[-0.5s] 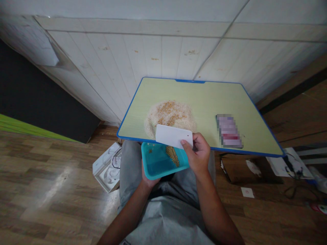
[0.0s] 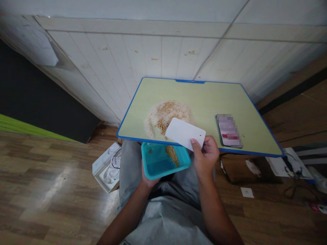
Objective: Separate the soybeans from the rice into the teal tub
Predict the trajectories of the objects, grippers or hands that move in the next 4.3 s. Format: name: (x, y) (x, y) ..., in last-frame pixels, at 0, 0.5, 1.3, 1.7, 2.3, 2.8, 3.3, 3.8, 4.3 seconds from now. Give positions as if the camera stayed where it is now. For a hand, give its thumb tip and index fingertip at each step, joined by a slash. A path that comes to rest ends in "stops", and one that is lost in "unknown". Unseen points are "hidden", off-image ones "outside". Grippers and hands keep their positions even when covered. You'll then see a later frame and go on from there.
white plastic card: (185, 134) (185, 136) (184, 137) (184, 136) (184, 138) (185, 136) (193, 133) (199, 131) (197, 131)
right hand: (192, 138)/(197, 144) (192, 140)/(198, 146) (192, 141)/(198, 148) (191, 140)/(197, 146) (191, 142)/(196, 147) (192, 141)/(197, 147) (198, 138)/(203, 145) (204, 135)/(210, 142) (203, 137)/(207, 142)

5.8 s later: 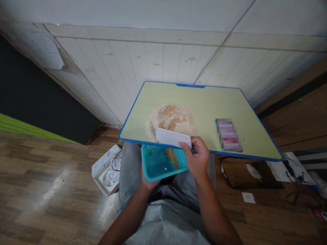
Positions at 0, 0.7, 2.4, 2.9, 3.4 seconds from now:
white plastic card: (174, 139) (178, 140) (194, 131) (194, 131) (199, 115)
left hand: (150, 153)/(161, 150) (149, 153)/(161, 149) (144, 157)/(167, 151) (144, 159)/(166, 153) (146, 159)/(166, 155)
right hand: (181, 142)/(184, 146) (185, 143)/(190, 148) (197, 134)/(206, 135) (200, 134)/(207, 134) (204, 118)/(209, 120)

